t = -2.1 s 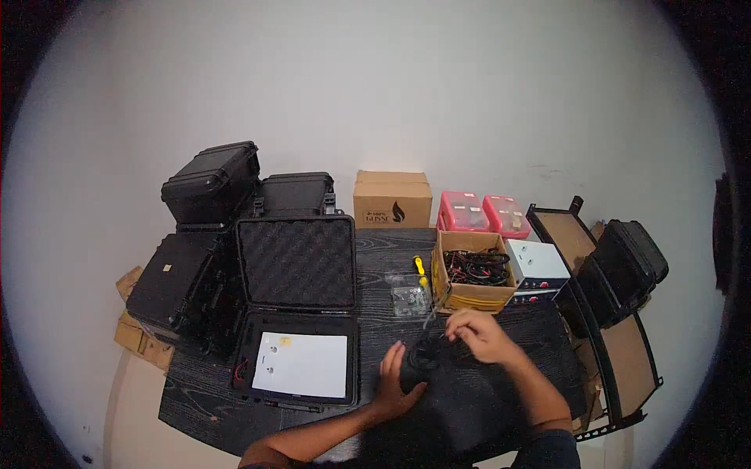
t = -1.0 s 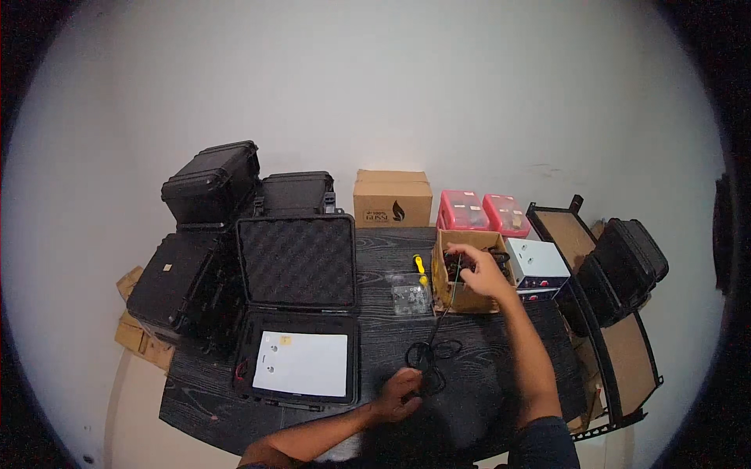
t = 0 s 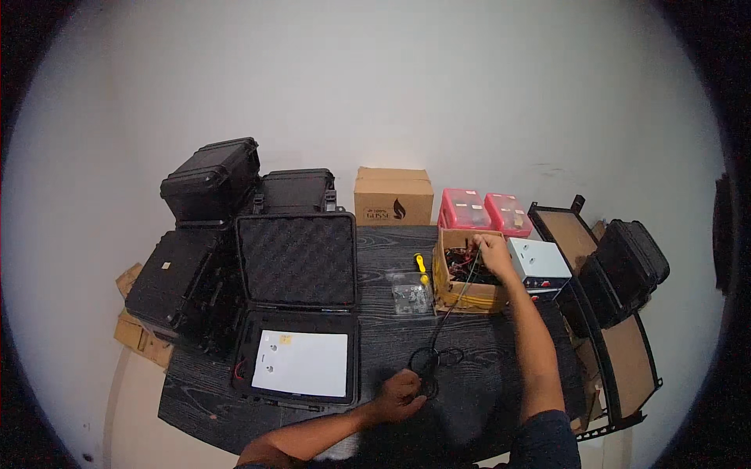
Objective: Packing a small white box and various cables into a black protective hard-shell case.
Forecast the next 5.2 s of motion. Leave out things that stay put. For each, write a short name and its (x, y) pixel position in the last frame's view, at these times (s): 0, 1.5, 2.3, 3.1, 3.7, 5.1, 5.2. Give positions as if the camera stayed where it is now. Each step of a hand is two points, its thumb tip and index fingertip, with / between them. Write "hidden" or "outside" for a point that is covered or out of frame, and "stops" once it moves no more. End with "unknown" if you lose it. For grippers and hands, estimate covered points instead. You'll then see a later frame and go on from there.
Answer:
black cable with alligator clips: (434, 356) (432, 364) (430, 365) (465, 345) (483, 334) (490, 350) (491, 351)
left hand: (425, 397)/(409, 398) (396, 361)/(404, 348) (411, 372)/(408, 348) (412, 367)/(414, 362) (381, 354)/(382, 345) (458, 381)/(451, 382) (460, 380)/(451, 381)
right hand: (476, 234)/(473, 244) (483, 353)/(482, 330) (440, 355)/(432, 347) (522, 306)/(518, 306) (562, 309)/(560, 311) (539, 304)/(536, 305) (545, 302)/(541, 303)

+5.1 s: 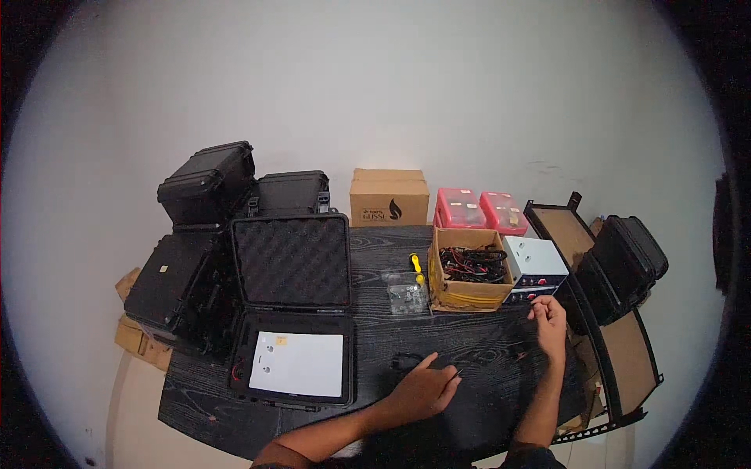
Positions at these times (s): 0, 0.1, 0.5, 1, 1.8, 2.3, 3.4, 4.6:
left hand: (455, 381)/(448, 382) (457, 380)/(448, 381) (449, 376)/(437, 377) (436, 386)/(433, 403) (404, 393)/(427, 377) (411, 392)/(419, 374) (414, 405)/(413, 391) (412, 395)/(414, 384)
right hand: (537, 303)/(533, 304) (542, 300)/(539, 301) (557, 295)/(553, 296) (576, 286)/(572, 289) (549, 311)/(553, 304) (425, 402)/(415, 379) (434, 406)/(432, 376) (435, 389)/(430, 380)

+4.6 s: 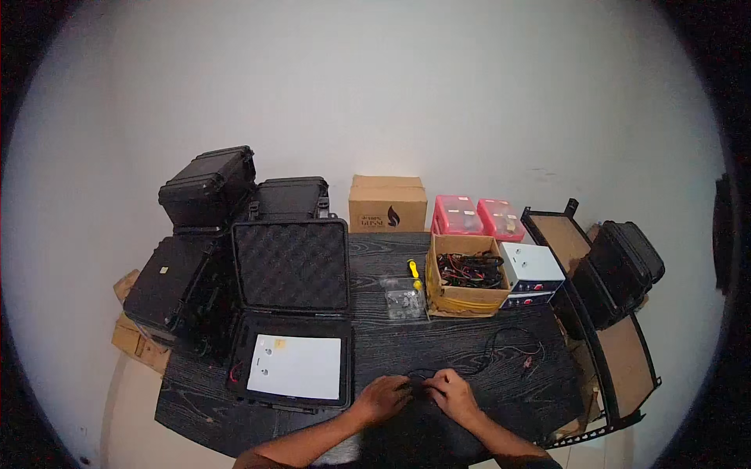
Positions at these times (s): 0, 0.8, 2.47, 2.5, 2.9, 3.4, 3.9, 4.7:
black cable with alligator clips: (485, 361) (479, 360) (464, 360) (464, 360) (459, 358) (459, 358) (445, 368) (425, 378)
right hand: (432, 392)/(426, 384) (423, 401)/(420, 380) (425, 390)/(419, 379) (427, 389)/(421, 377) (428, 386)/(416, 376) (432, 385)/(422, 371) (455, 365)/(463, 369) (422, 401)/(421, 387)

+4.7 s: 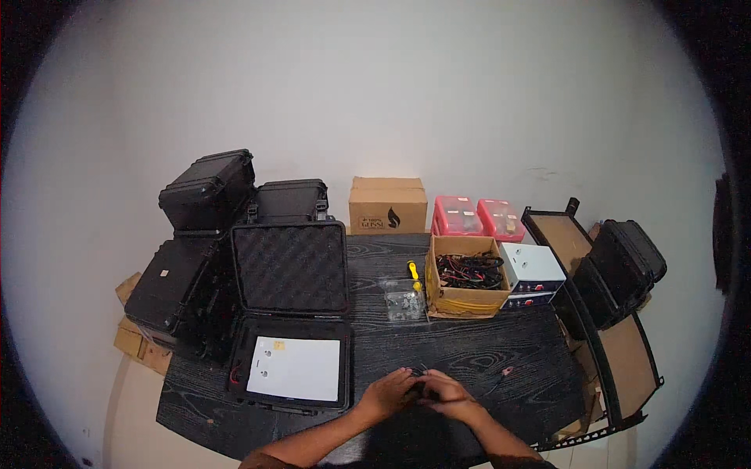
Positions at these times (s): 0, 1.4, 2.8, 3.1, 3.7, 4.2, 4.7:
left hand: (412, 396)/(412, 375) (410, 402)/(417, 377) (414, 405)/(424, 385) (416, 403)/(424, 384) (400, 400)/(413, 375) (401, 400)/(405, 391) (410, 401)/(407, 395)
right hand: (421, 403)/(420, 388) (423, 403)/(417, 389) (446, 364)/(439, 355) (441, 387)/(432, 371) (431, 386)/(421, 364) (426, 382)/(405, 363) (434, 381)/(431, 371)

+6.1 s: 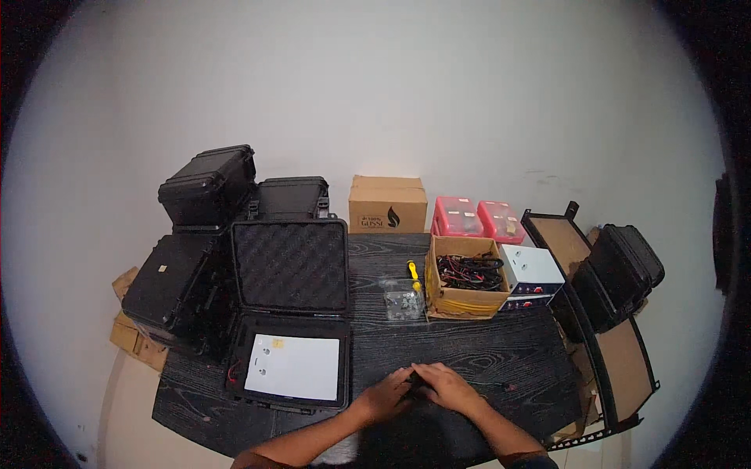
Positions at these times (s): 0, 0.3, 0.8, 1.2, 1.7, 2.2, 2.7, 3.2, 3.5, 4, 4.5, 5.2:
black cable with alligator clips: (417, 385) (415, 381) (405, 369) (320, 317) (241, 319) (245, 329) (246, 327) (246, 326) (246, 327) (246, 326) (265, 330) (284, 328)
left hand: (409, 398)/(409, 384) (402, 391)/(403, 377) (387, 389)/(390, 367) (307, 337)/(300, 310) (236, 329)/(227, 318) (242, 336)/(234, 318) (248, 331)/(238, 325) (240, 324)/(234, 321) (242, 328)/(232, 328) (241, 331)/(237, 318) (242, 336)/(241, 321) (261, 335)/(264, 319)
right hand: (422, 390)/(412, 365) (418, 388)/(409, 364) (415, 368)/(401, 351) (331, 314)/(317, 300) (248, 316)/(241, 305) (248, 324)/(240, 314) (253, 326)/(244, 314) (252, 323)/(245, 312) (253, 323)/(246, 314) (253, 322)/(248, 315) (290, 338)/(284, 325) (318, 329)/(311, 316)

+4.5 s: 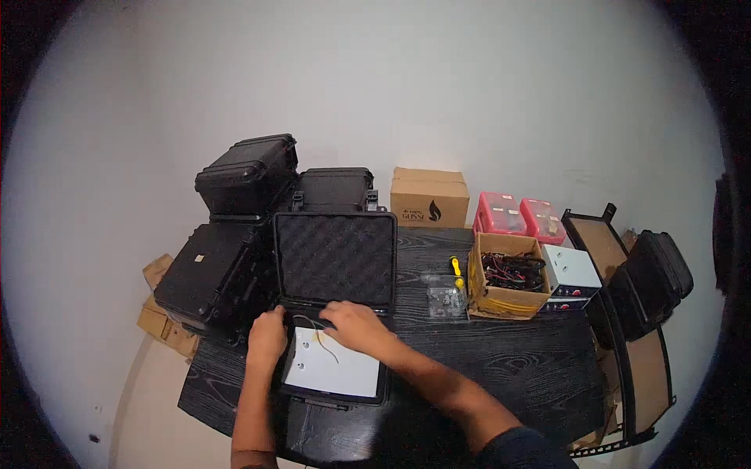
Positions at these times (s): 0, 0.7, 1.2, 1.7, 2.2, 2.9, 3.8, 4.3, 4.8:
black cable with alligator clips: (305, 321) (326, 321) (328, 316) (331, 318) (333, 322) (339, 321) stops
left hand: (281, 327)/(280, 312) (301, 327)/(305, 311) (306, 315)/(306, 310) (312, 329)/(311, 320) (313, 316)/(307, 311) (331, 325)/(324, 320) (329, 321)/(332, 316) (332, 337)/(328, 329) (338, 335)/(336, 326)
right hand: (331, 331)/(325, 317) (361, 323)/(354, 309) (366, 319)/(358, 309) (368, 320)/(359, 312) (372, 323)/(362, 320) (354, 336)/(357, 328) (355, 335)/(354, 326) (352, 338)/(348, 322) (352, 340)/(349, 323)

